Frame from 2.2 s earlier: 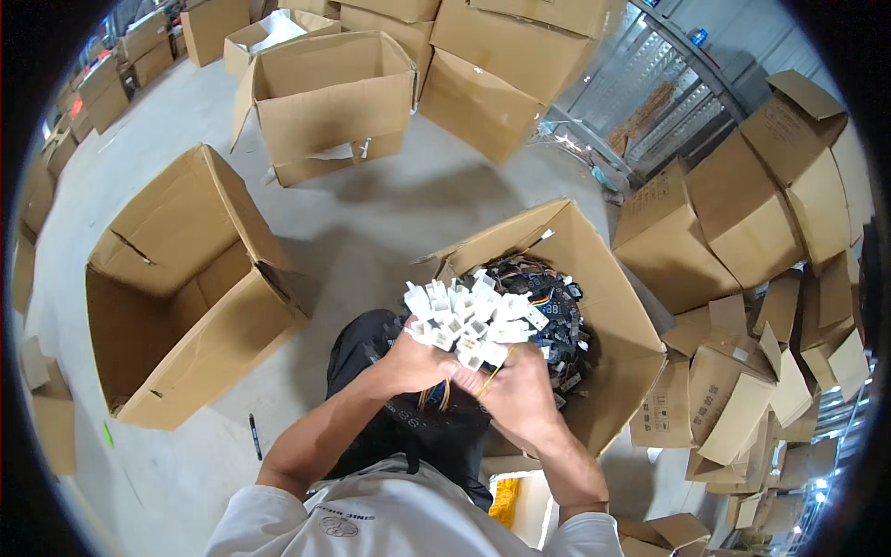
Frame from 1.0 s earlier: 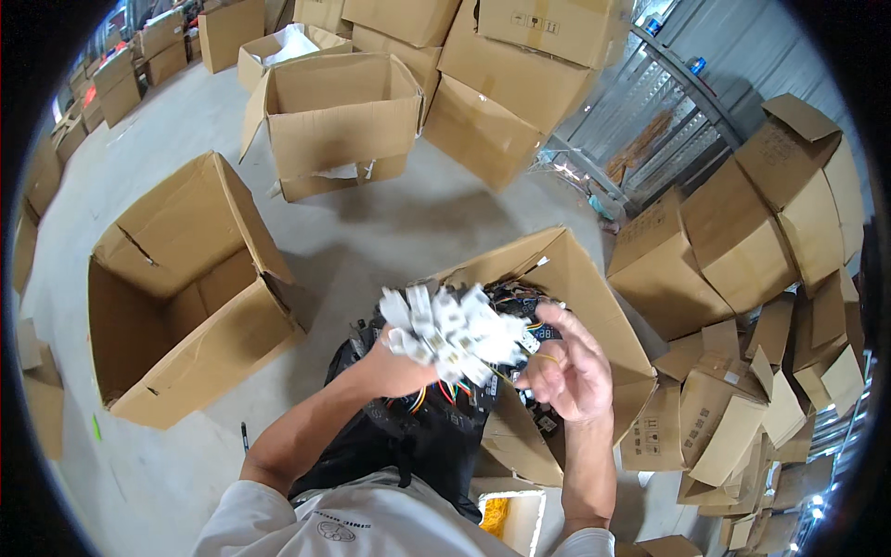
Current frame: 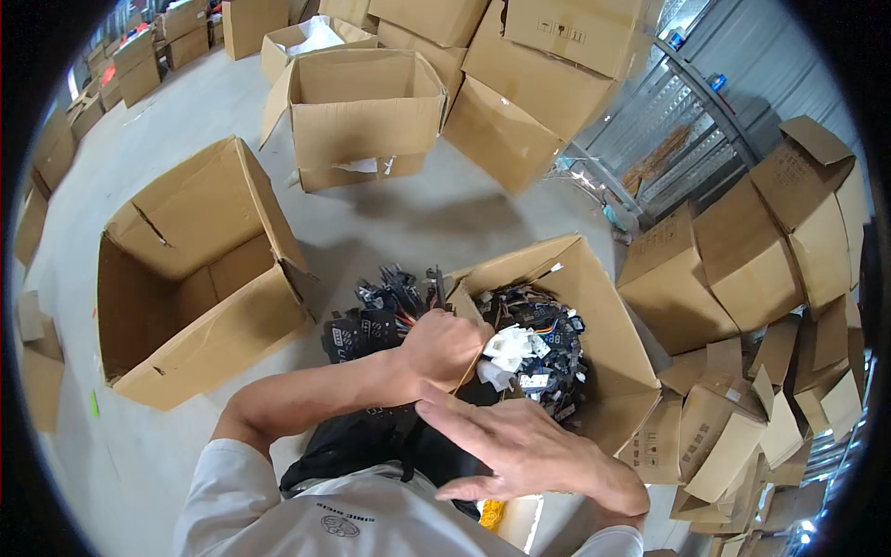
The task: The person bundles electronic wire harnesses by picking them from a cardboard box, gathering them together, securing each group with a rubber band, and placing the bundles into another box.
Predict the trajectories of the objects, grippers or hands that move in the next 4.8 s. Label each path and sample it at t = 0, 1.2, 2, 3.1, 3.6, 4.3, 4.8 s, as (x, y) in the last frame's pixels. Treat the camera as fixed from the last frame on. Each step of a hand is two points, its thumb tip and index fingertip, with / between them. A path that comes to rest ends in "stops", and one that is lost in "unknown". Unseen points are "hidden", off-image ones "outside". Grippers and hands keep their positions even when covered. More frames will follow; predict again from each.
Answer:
bundle of wire harnesses with white connectors: (443, 341) (466, 335) (457, 317) (476, 353) (484, 365) (465, 362) (463, 371)
yellow rubber band: (466, 372) hidden hidden (479, 344) (492, 355) hidden hidden
left hand: (461, 363)/(471, 342) (485, 343)/(503, 307) (486, 320)/(495, 248) (477, 324)/(472, 320) (472, 347)/(484, 341) (473, 371)/(476, 346) (474, 385)/(481, 370)
right hand: (454, 488)/(438, 391) (621, 339)/(549, 297) (416, 432)/(419, 370) (459, 357)/(459, 358) (469, 373)/(468, 369) (458, 381)/(463, 363) (462, 390)/(506, 361)

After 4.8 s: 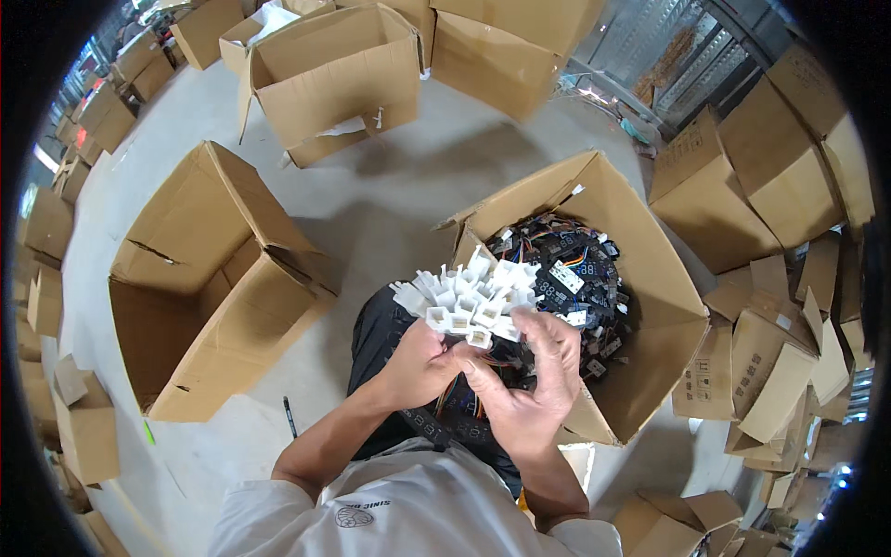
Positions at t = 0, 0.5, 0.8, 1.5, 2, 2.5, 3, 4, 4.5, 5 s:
bundle of wire harnesses with white connectors: (466, 331) (458, 340) (458, 350) (450, 357) (455, 364) (462, 362) (474, 366) (482, 367) (487, 369) (357, 256)
left hand: (485, 345)/(494, 324) (466, 369)/(471, 306) (472, 365)/(478, 327) (469, 364)/(471, 324) (477, 381)/(479, 335) (489, 381)/(492, 336) (492, 393)/(500, 344) (498, 396)/(507, 345) (501, 407)/(509, 358) (279, 249)/(264, 201)
right hand: (467, 356)/(512, 316) (466, 375)/(480, 361) (486, 371)/(511, 350) (485, 394)/(515, 363) (502, 377)/(510, 339) (518, 364)/(524, 345) (511, 368)/(508, 342) (504, 373)/(504, 347) (475, 381)/(471, 342) (602, 310)/(593, 276)

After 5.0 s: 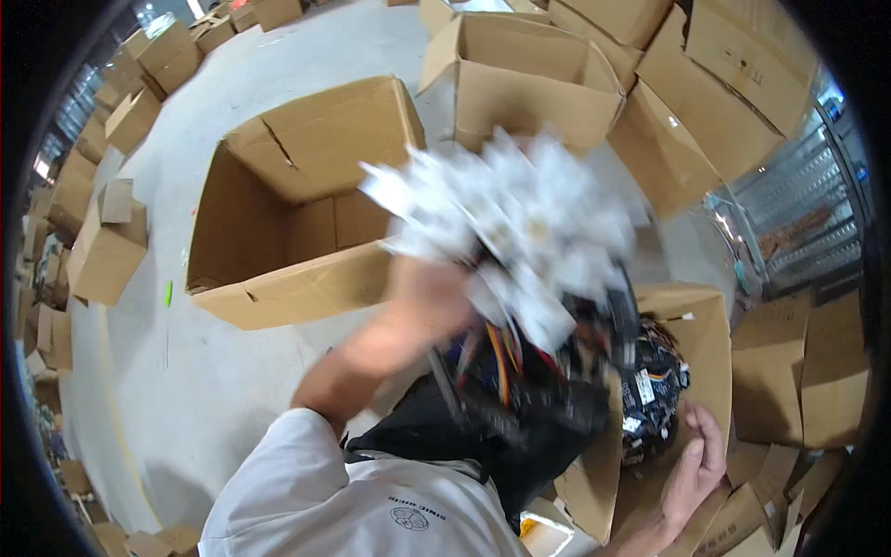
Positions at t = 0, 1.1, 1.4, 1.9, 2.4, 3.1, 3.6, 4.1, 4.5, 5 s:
bundle of wire harnesses with white connectors: (515, 285) (339, 221) stops
cardboard box of loose wire harnesses: (647, 397) (647, 397) (647, 397) (654, 400) (636, 395) (633, 270) (628, 255) (615, 243) stops
white foam box of yellow rubber bands: (546, 533) (546, 533) (546, 533) (546, 533) (546, 533) (546, 533) (539, 548) (568, 509) (637, 462) (665, 408)
left hand: (502, 261)/(520, 210) (293, 184)/(292, 175) (445, 257)/(453, 234) (644, 315)/(647, 296) (615, 305)/(601, 294) (545, 245)/(529, 245) (549, 229)/(535, 238) (467, 416)/(467, 420) (466, 453)/(454, 460) (505, 453)/(479, 459)
right hand: (695, 439)/(694, 408) (649, 421)/(648, 419) (652, 368)/(656, 372) (651, 458)/(655, 455) (633, 515)/(625, 517) (722, 331)/(725, 336) (541, 498)/(543, 512) (555, 455)/(567, 461) (614, 437)/(626, 438) (642, 421)/(652, 427)

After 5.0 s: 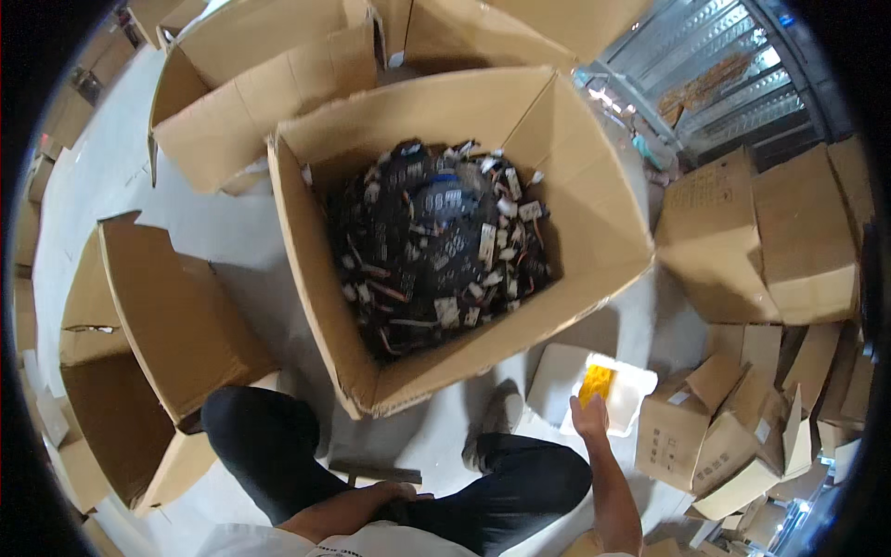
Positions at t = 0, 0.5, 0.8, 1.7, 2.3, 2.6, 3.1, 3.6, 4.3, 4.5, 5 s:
cardboard box of loose wire harnesses: (448, 240) (436, 217) (449, 220) (461, 224) (500, 227) (543, 268) (547, 248) (558, 250) (479, 175) (489, 171) (500, 156)
small wooden stool: (373, 473) hidden hidden hidden hidden hidden (402, 412) stops
left hand: (439, 483)/(421, 494) (433, 411)/(431, 401) (430, 408)/(444, 392) (447, 217)/(447, 201) (433, 114)/(425, 112) (573, 149)/(567, 146) (461, 44)/(453, 49) (590, 156)/(585, 149) (338, 157)/(324, 149) (348, 245)/(344, 229) (365, 142)/(352, 137)
right hand: (576, 399)/(593, 396) (564, 251)/(565, 246) (580, 269)/(577, 265) (588, 258)/(586, 256) (633, 243)/(630, 246) (643, 354)/(640, 344) (669, 349)/(665, 350) (654, 368)/(649, 368) (662, 240)/(655, 249) (659, 202)/(657, 210) (642, 179)/(649, 172)

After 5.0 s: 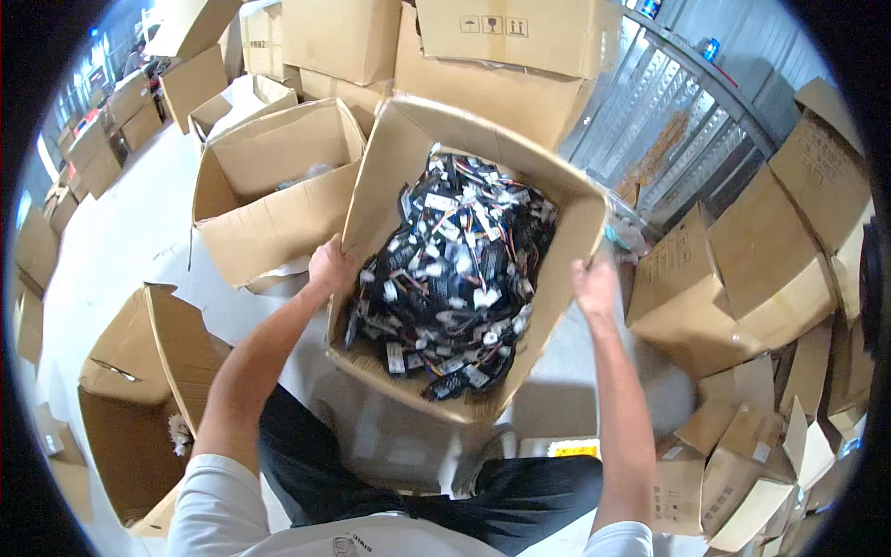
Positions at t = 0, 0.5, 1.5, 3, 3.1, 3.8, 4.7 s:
smaller bunch of wire harnesses with white connectors: hidden hidden hidden (368, 283) (367, 283) (366, 313) (399, 312)
left hand: (360, 253)/(350, 249) (360, 303)/(359, 305) (400, 309)/(391, 311) (378, 278)/(379, 291) (378, 279)/(380, 292) (384, 283)/(391, 314) (412, 295)/(428, 308)
right hand: (579, 262)/(588, 254) (573, 307)/(578, 306) (451, 326)/(450, 322) (491, 368)/(497, 359) (492, 370)/(497, 363) (428, 335)/(433, 315) (419, 326)/(428, 324)

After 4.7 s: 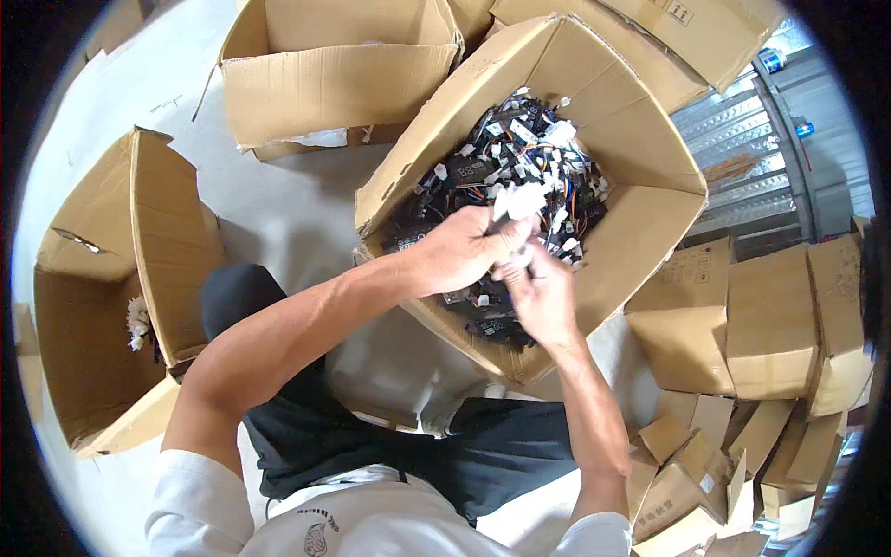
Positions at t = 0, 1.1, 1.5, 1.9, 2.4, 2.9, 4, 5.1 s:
smaller bunch of wire harnesses with white connectors: (480, 234) (446, 183) (428, 187) (455, 195) (496, 259) (458, 224) (420, 177) (405, 158)
left hand: (518, 220)/(521, 241) (493, 176)/(480, 190) (487, 174)/(477, 182) (509, 183)/(503, 187) (531, 273)/(538, 262) (507, 211)/(495, 232) (461, 146)/(452, 172) (452, 138)/(443, 137)
right hand: (497, 257)/(503, 257) (541, 222)/(549, 230) (576, 228)/(577, 236) (650, 229)/(641, 235) (577, 221)/(562, 213) (531, 261)/(541, 252) (552, 189)/(561, 184) (572, 181)/(571, 181)

